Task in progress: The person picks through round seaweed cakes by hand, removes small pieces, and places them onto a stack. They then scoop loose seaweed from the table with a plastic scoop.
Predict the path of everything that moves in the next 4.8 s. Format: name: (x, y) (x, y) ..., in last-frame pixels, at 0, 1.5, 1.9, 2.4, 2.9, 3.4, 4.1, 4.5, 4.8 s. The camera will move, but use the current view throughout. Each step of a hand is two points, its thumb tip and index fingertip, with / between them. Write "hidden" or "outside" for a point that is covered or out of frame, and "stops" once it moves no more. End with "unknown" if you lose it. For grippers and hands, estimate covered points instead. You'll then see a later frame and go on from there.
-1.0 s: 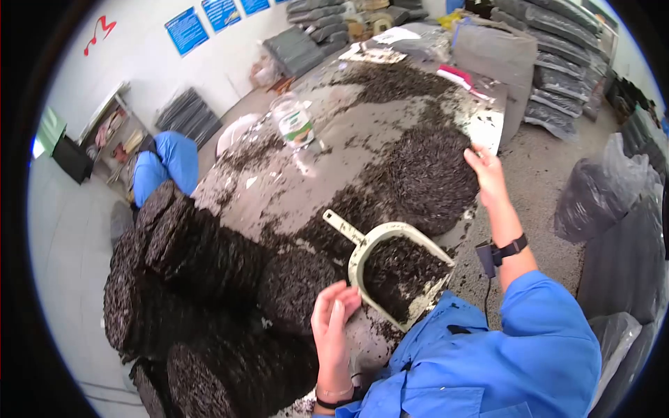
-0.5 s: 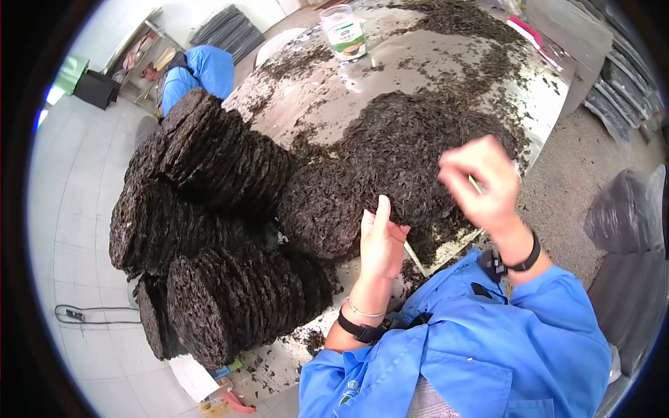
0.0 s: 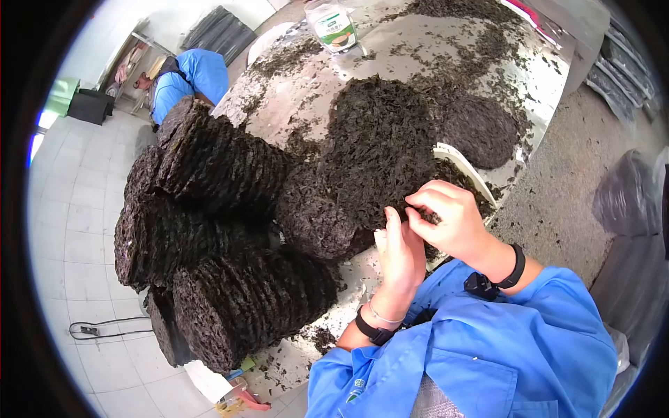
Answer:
round dark seaweed cake: (377, 152) (374, 159) (372, 162) (372, 163) (420, 163) (358, 167) (320, 203) stops
round dark seaweed cake: (478, 131) (478, 131) (478, 131) (478, 131) (478, 131) (475, 130) (494, 97) (415, 124) (397, 145)
left hand: (388, 209)/(406, 194) (358, 215)/(375, 188) (354, 217)/(373, 192) (351, 218)/(366, 194) (377, 228)/(368, 202) (345, 232)/(327, 219) (328, 246)/(315, 217) (362, 202)/(341, 176) (361, 202)/(354, 191)
right hand: (413, 210)/(416, 202) (451, 165)/(447, 169) (441, 167)/(450, 180) (442, 170)/(435, 173) (471, 172)/(461, 138) (493, 136)/(517, 114) (514, 121)/(522, 107) (472, 149)/(472, 113) (459, 160)/(461, 132)

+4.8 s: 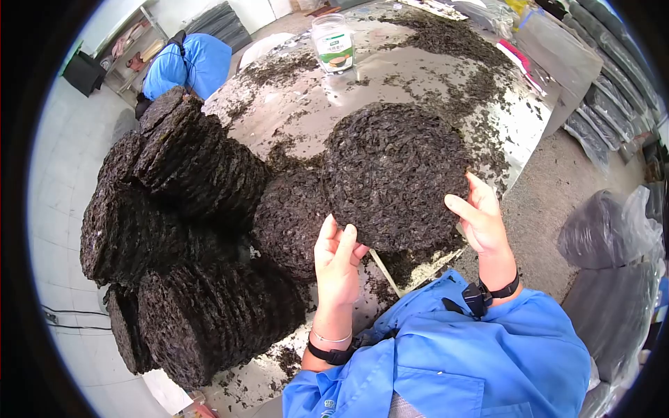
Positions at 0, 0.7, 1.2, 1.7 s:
round dark seaweed cake: (397, 177) (369, 197) (287, 225) (283, 229)
left hand: (350, 226)/(343, 214) (347, 236)/(342, 213) (280, 248)/(257, 236) (292, 283)/(250, 274)
right hand: (448, 196)/(451, 169) (462, 208)/(452, 194) (420, 204)/(419, 176) (337, 176)/(334, 158)

